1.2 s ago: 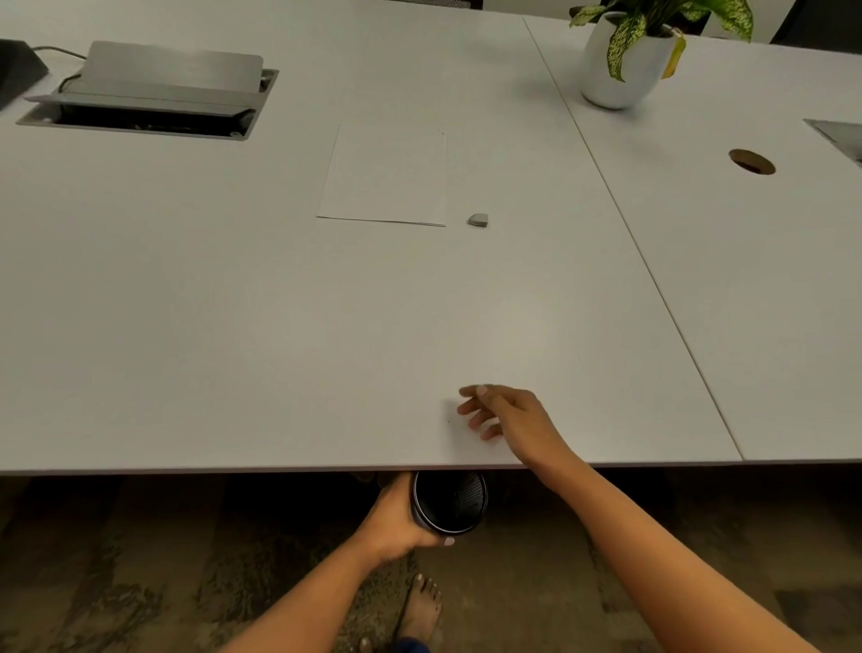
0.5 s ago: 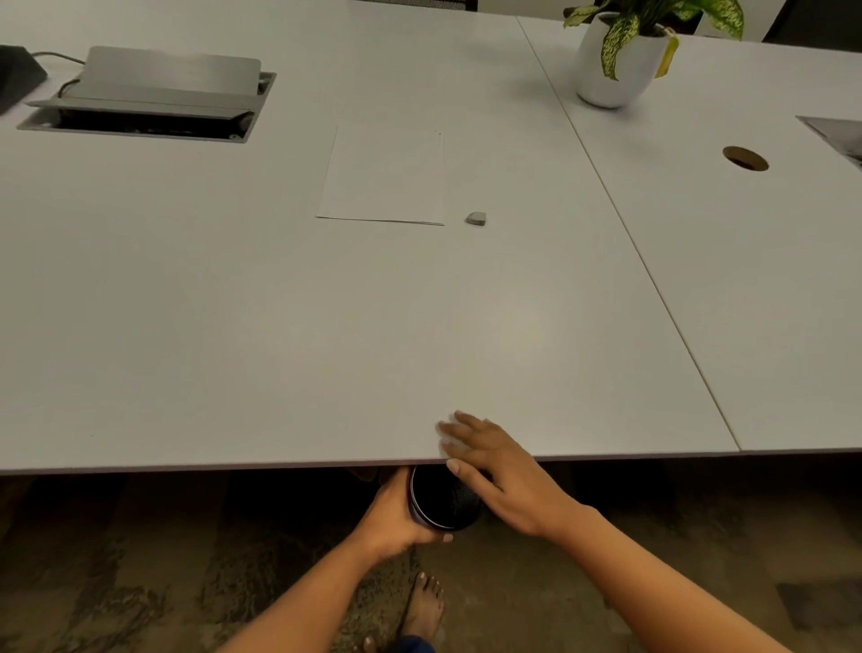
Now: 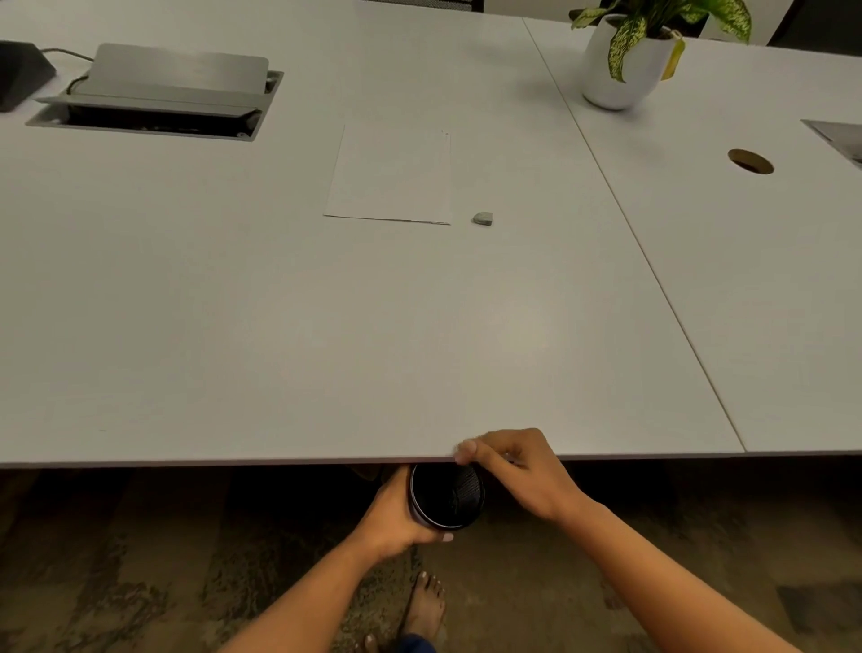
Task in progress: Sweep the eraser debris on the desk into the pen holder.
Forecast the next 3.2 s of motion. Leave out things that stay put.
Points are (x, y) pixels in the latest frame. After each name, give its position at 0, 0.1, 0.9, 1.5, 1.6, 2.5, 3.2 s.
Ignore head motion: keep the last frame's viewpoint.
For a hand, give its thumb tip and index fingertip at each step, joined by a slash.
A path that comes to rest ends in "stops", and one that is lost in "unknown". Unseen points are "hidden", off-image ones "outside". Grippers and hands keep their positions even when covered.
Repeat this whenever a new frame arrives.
black mesh pen holder with white label: (446, 497) (446, 497) (443, 501) (445, 540) (442, 531) (500, 221) (539, 155)
left hand: (456, 535)/(432, 455) (457, 533)/(432, 455) (456, 545)/(433, 461) (457, 592)/(442, 478) (450, 584)/(445, 470) (450, 253)/(433, 224) (421, 216)/(398, 210)
right hand: (465, 443)/(451, 450) (468, 427)/(454, 411) (447, 458)/(445, 479) (449, 598)/(446, 458) (447, 612)/(443, 454) (492, 245)/(525, 174) (526, 170)/(563, 126)

